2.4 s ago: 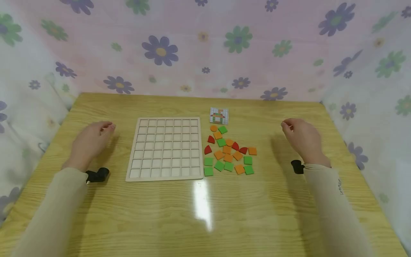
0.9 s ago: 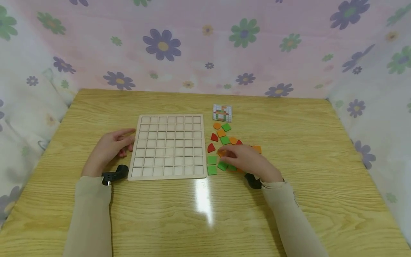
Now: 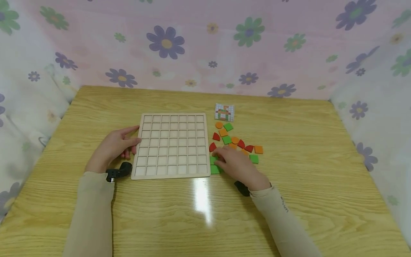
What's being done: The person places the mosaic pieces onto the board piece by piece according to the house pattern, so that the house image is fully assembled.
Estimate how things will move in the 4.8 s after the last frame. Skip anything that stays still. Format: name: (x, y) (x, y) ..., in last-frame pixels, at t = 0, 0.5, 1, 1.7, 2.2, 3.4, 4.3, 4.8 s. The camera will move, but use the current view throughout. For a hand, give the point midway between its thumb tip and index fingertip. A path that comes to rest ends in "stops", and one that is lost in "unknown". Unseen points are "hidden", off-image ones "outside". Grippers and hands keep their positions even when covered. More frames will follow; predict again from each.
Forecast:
green square tile: (214, 161) (215, 161) (217, 161) (210, 151) (199, 152) (162, 159) (152, 170) (151, 171)
right hand: (217, 161) (219, 163) (220, 163) (214, 150) (202, 151) (163, 158) (153, 170) (153, 171)

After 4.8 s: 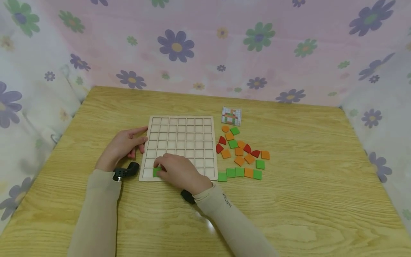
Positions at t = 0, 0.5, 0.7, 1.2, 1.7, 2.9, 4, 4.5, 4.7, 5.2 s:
green square tile: (222, 177) (222, 177) (222, 177) (222, 177) (222, 177) (222, 177) (223, 173) (223, 167) (220, 164) (210, 154)
right hand: (159, 172) (160, 172) (160, 172) (161, 169) (177, 164) (217, 170) (225, 176) (224, 170) (222, 165) (211, 157)

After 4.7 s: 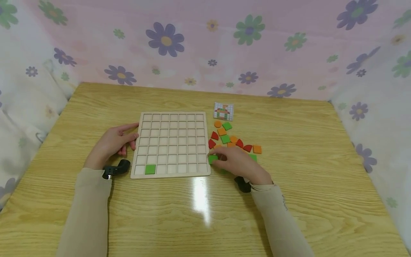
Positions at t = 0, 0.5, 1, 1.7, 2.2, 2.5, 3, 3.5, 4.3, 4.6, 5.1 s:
green square tile: (213, 159) (202, 150) (191, 151) (168, 156) (157, 158) (156, 157) (153, 159) stops
right hand: (214, 160) (203, 153) (193, 152) (171, 157) (160, 158) (160, 157) (157, 159) (156, 160) (156, 159) (156, 160) (165, 165)

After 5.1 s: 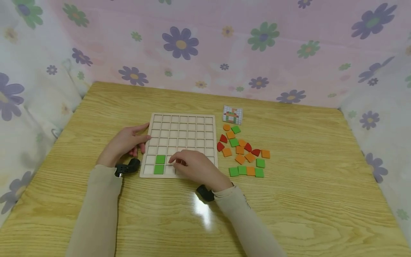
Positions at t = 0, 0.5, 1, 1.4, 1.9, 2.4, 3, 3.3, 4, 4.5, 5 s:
green square tile: (234, 171) (234, 171) (234, 171) (234, 171) (234, 171) (234, 171) (235, 171) (235, 171) (223, 163) (206, 160) (194, 155)
right hand: (176, 165) (201, 167) (218, 166) (231, 164) (238, 167) (237, 173) (239, 172) (238, 172) (225, 164) (208, 160) (196, 155)

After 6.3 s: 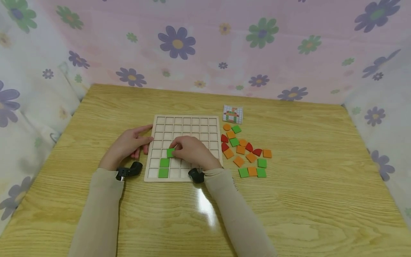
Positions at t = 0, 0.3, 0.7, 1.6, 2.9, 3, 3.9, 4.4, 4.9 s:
right hand: (174, 151) (172, 150) (170, 150) (168, 152) (185, 157) (189, 156) (229, 141) (241, 146) (244, 150)

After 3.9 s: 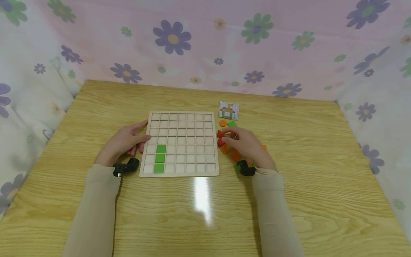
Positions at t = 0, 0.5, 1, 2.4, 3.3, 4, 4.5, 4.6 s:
orange square tile: (236, 145) (236, 145) (236, 145) (231, 140) (203, 146) (181, 158) (174, 162) (174, 163)
right hand: (225, 137) (237, 142) (240, 146) (232, 140) (203, 147) (182, 157) (177, 162) (176, 163)

